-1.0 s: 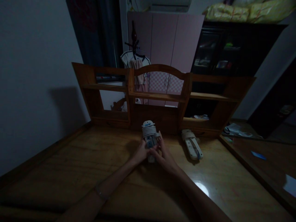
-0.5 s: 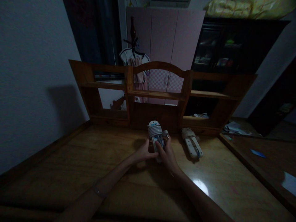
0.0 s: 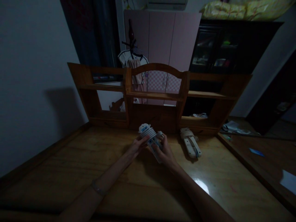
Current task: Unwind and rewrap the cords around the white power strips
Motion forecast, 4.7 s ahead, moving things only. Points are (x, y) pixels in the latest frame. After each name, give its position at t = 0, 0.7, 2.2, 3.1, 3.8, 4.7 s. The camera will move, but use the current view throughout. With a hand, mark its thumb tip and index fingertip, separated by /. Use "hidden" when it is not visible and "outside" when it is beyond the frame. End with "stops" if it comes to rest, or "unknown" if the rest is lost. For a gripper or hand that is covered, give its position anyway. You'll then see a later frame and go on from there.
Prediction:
white power strip with blue sockets and wrapped cord: (152, 142) (153, 142) (154, 143) (147, 146) (150, 145) (150, 144)
left hand: (148, 137)/(150, 135) (148, 139)/(150, 135) (144, 132)/(150, 136) (140, 131)/(144, 129) (141, 132)/(145, 130) (142, 133)/(147, 131)
right hand: (154, 145)/(160, 132) (156, 145)/(161, 132) (157, 144)/(161, 134) (150, 151)/(154, 137) (153, 147)/(157, 135) (153, 147)/(158, 135)

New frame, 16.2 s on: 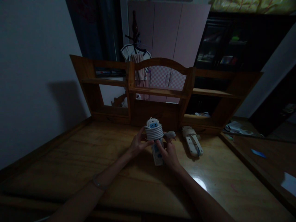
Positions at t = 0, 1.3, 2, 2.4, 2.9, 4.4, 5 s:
left hand: (153, 142)/(148, 126) (155, 141)/(153, 128) (152, 136)/(153, 129) (152, 136)/(152, 129) (150, 135)/(152, 132) (149, 134)/(151, 130) (148, 131)/(153, 130)
right hand: (158, 141)/(160, 133) (160, 140)/(163, 131) (159, 140)/(162, 131) (158, 140)/(161, 131) (158, 141)/(161, 131) (154, 144)/(156, 131) (154, 145)/(156, 132)

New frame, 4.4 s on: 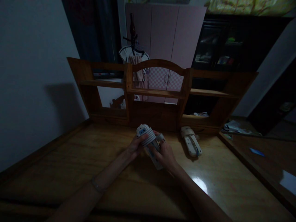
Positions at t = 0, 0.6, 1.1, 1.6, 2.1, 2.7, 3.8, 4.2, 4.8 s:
white power strip with blue sockets and wrapped cord: (151, 145) (151, 145) (152, 145) (154, 144) (153, 145) (154, 144) (158, 143) stops
left hand: (147, 135)/(149, 132) (146, 133)/(151, 131) (148, 136)/(152, 132) (154, 143)/(155, 133) (153, 143)/(154, 135) (141, 128)/(150, 131) (152, 142)/(148, 124) stops
right hand: (152, 146)/(154, 133) (152, 146)/(154, 133) (154, 144)/(157, 133) (156, 143)/(159, 134) (156, 144)/(158, 136) (157, 142)/(158, 134) (161, 139)/(161, 133) stops

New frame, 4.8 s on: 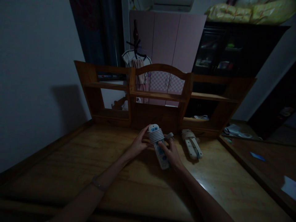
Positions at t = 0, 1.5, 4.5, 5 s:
white power strip with blue sockets and wrapped cord: (159, 146) (226, 157) (221, 148) (221, 148)
left hand: (154, 146)/(150, 126) (156, 145)/(155, 132) (158, 149)/(151, 158) (157, 149)/(156, 150)
right hand: (161, 142)/(162, 136) (225, 147)/(227, 151) (230, 172)/(232, 164) (244, 166)/(248, 166)

